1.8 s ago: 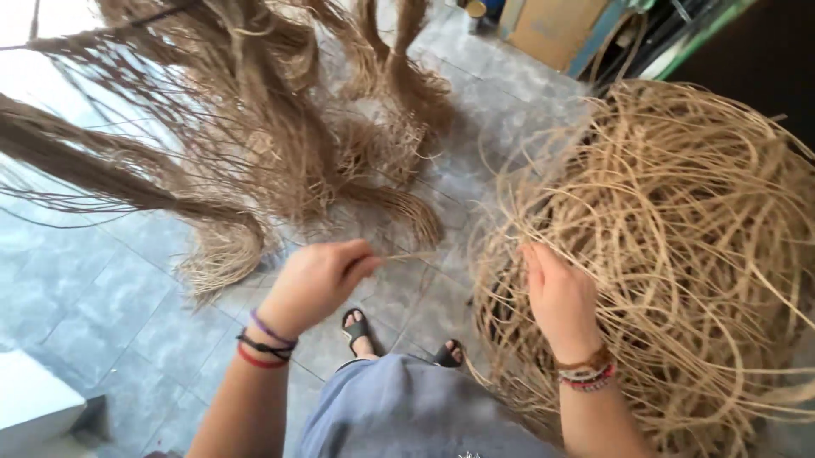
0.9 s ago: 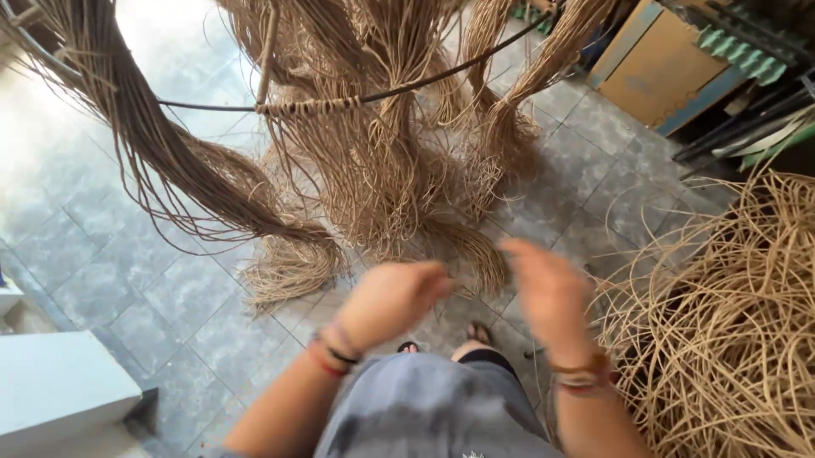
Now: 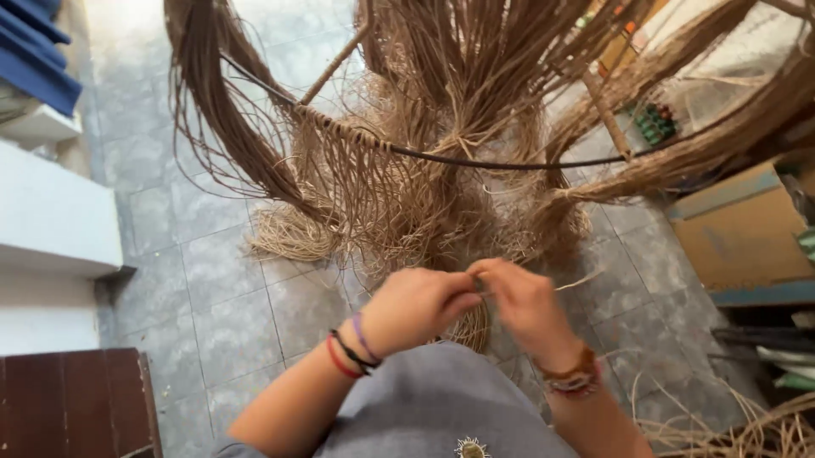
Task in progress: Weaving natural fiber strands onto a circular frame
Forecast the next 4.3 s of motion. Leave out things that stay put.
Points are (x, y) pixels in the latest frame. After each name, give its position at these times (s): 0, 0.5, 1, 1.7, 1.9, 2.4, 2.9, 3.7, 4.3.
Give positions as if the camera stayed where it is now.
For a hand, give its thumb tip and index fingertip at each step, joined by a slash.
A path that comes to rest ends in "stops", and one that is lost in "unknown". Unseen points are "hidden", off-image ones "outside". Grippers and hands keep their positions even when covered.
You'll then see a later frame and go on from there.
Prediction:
tan fiber strand: (484, 290) (485, 267) (487, 280) (485, 275) (487, 281) (470, 277) (468, 283) (485, 251) (459, 255)
left hand: (478, 295)/(462, 303) (437, 272)/(428, 280) (449, 262)/(441, 271) (440, 270)/(436, 265) (478, 283)/(474, 276) (463, 271)/(452, 238) (463, 263)/(470, 259) (424, 263)/(432, 266) (362, 269)/(371, 275)
right hand: (489, 275)/(468, 273) (543, 266)/(526, 265) (536, 253)/(516, 260) (539, 259)/(526, 267) (497, 267)/(479, 268) (497, 286)/(480, 297) (490, 291)/(474, 304) (545, 259)/(537, 261) (546, 249)/(546, 256)

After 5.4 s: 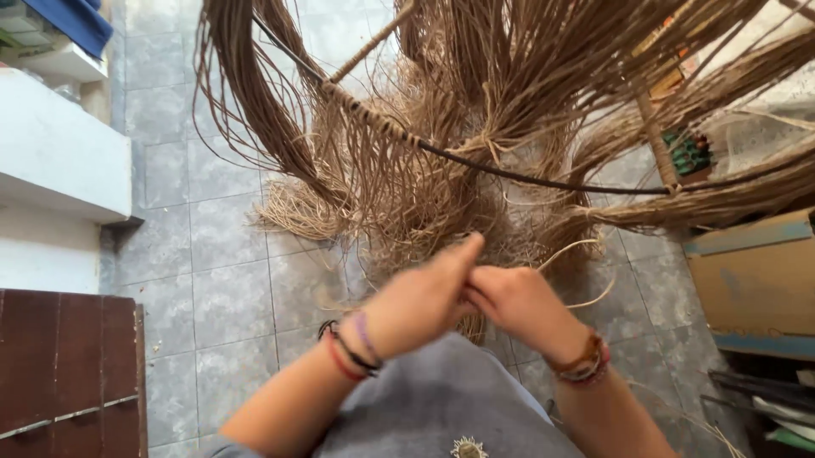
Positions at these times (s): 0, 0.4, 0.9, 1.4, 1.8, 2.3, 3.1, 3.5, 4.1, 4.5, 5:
tan fiber strand: (560, 252) (456, 265) (456, 258) (465, 249) (463, 156) (493, 179) (529, 198) (503, 209) (493, 211) (491, 217) (474, 241)
left hand: (475, 305)/(479, 231) (399, 264)/(402, 263) (401, 251)/(399, 255) (414, 273)/(409, 254) (481, 222)/(467, 174) (476, 198)/(471, 195) (529, 180)/(527, 166) (491, 234)/(498, 228) (493, 233)/(482, 236) (481, 237)/(492, 237) (433, 269)/(424, 267)
right hand: (464, 294)/(472, 295) (514, 271)/(503, 276) (513, 279)/(520, 288) (516, 248)/(501, 236) (497, 162)/(493, 160) (503, 190)/(519, 147) (531, 220)/(530, 216) (500, 234)/(498, 238) (492, 230)/(490, 228) stops

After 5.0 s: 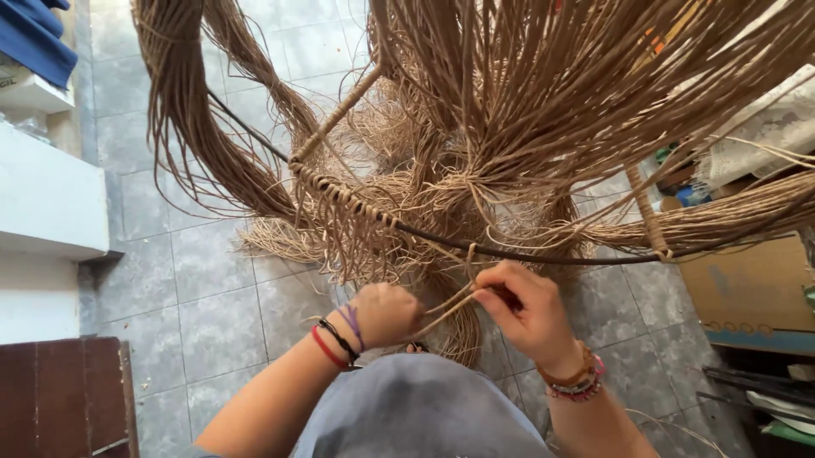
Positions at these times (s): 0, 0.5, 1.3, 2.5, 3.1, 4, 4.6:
tan fiber strand: (461, 293) (470, 273) (465, 299) (401, 369) (442, 259) (422, 234) (386, 218)
left hand: (421, 317)/(411, 315) (470, 291)/(472, 290) (392, 301)/(383, 317) (373, 139)/(384, 200) (414, 282)/(421, 315) (363, 299)/(412, 283) (401, 216)/(392, 207)
right hand: (478, 288)/(474, 287) (475, 284)/(472, 281) (481, 295)/(471, 295) (462, 284)/(468, 318) (442, 336)/(456, 340) (441, 241)/(482, 261) (435, 244)/(475, 259)

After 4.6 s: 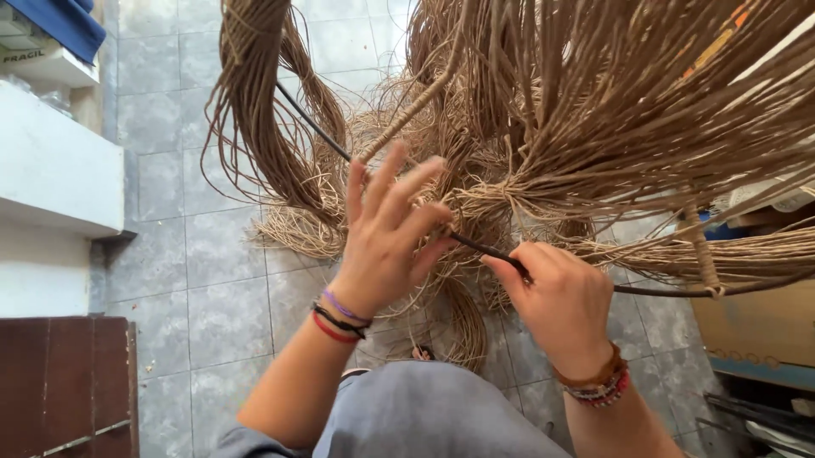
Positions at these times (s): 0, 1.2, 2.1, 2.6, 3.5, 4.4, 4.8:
tan fiber strand: (446, 234) (470, 256) (442, 248) hidden hidden hidden hidden
circular metal frame with fibers: (512, 261) (520, 277) (496, 265) hidden hidden hidden hidden
left hand: (457, 233)/(447, 222) (421, 257)/(414, 176) (396, 311)/(412, 302) (523, 450)/(569, 452) outside outside outside
right hand: (486, 262)/(523, 279) (417, 252)/(477, 209) (442, 319)/(478, 282) (477, 423)/(541, 422) outside outside outside

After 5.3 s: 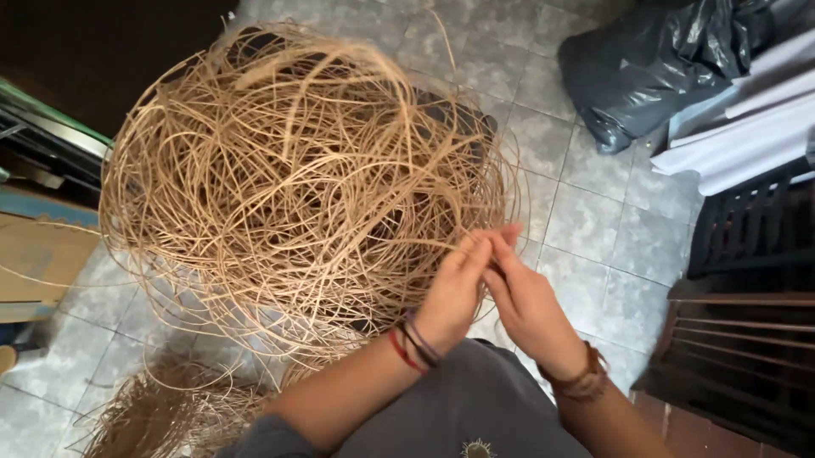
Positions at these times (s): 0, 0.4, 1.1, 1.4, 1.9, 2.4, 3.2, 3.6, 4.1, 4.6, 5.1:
tan fiber strand: (446, 246) (483, 263) (494, 247) (479, 260) (477, 255) (500, 227) (493, 239) (485, 245) (522, 312) (463, 356) outside
left hand: (490, 239)/(511, 246) (441, 210)/(456, 230) (485, 224)/(504, 225) (395, 186)/(421, 187) (368, 172)/(392, 185) (430, 214)/(442, 203) (416, 227)/(404, 223) (432, 242)/(418, 234) (524, 347)/(536, 321) (465, 389)/(464, 394) outside
right hand: (483, 269)/(487, 229) (501, 296)/(494, 283) (487, 266)/(484, 274) (531, 288)/(534, 307) (535, 295)/(546, 312) (542, 285)/(536, 299) (563, 259)/(556, 256) (543, 268)/(551, 277) (527, 256)/(512, 301) (487, 341)/(478, 341) outside

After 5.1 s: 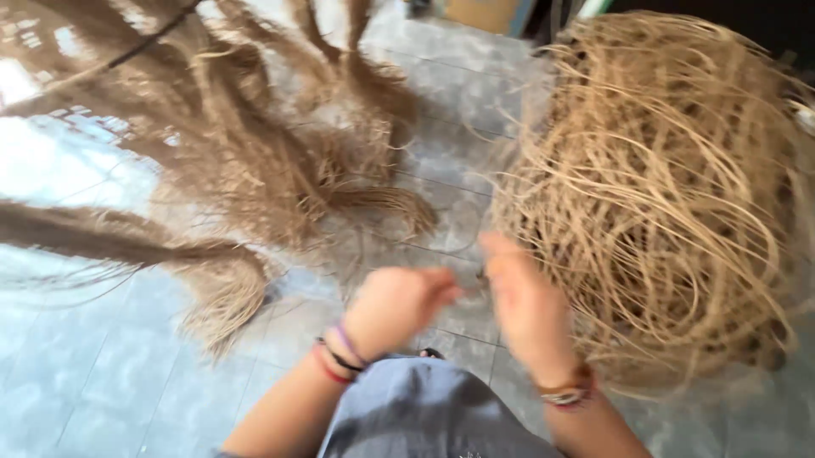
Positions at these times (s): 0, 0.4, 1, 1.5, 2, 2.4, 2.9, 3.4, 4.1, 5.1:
tan fiber strand: (474, 285) (374, 221) (319, 145) (305, 91) (293, 110) (302, 109) (303, 99) (319, 105) (308, 106) (283, 94)
left hand: (460, 293)/(443, 292) (339, 228)/(334, 236) (274, 149)/(282, 163) (244, 116)/(257, 139) (275, 122)/(273, 145) (295, 102)/(288, 131) (298, 100)/(292, 119) (306, 120)/(307, 133) (302, 105)/(301, 108) (255, 74)/(272, 60)
right hand: (498, 273)/(485, 264) (410, 195)/(403, 188) (359, 123)/(362, 128) (352, 47)/(357, 57) (315, 84)/(303, 95) (303, 97)/(303, 108) (304, 86)/(309, 102) (297, 73)/(310, 91) (307, 103)/(303, 111) (306, 95)/(320, 111)

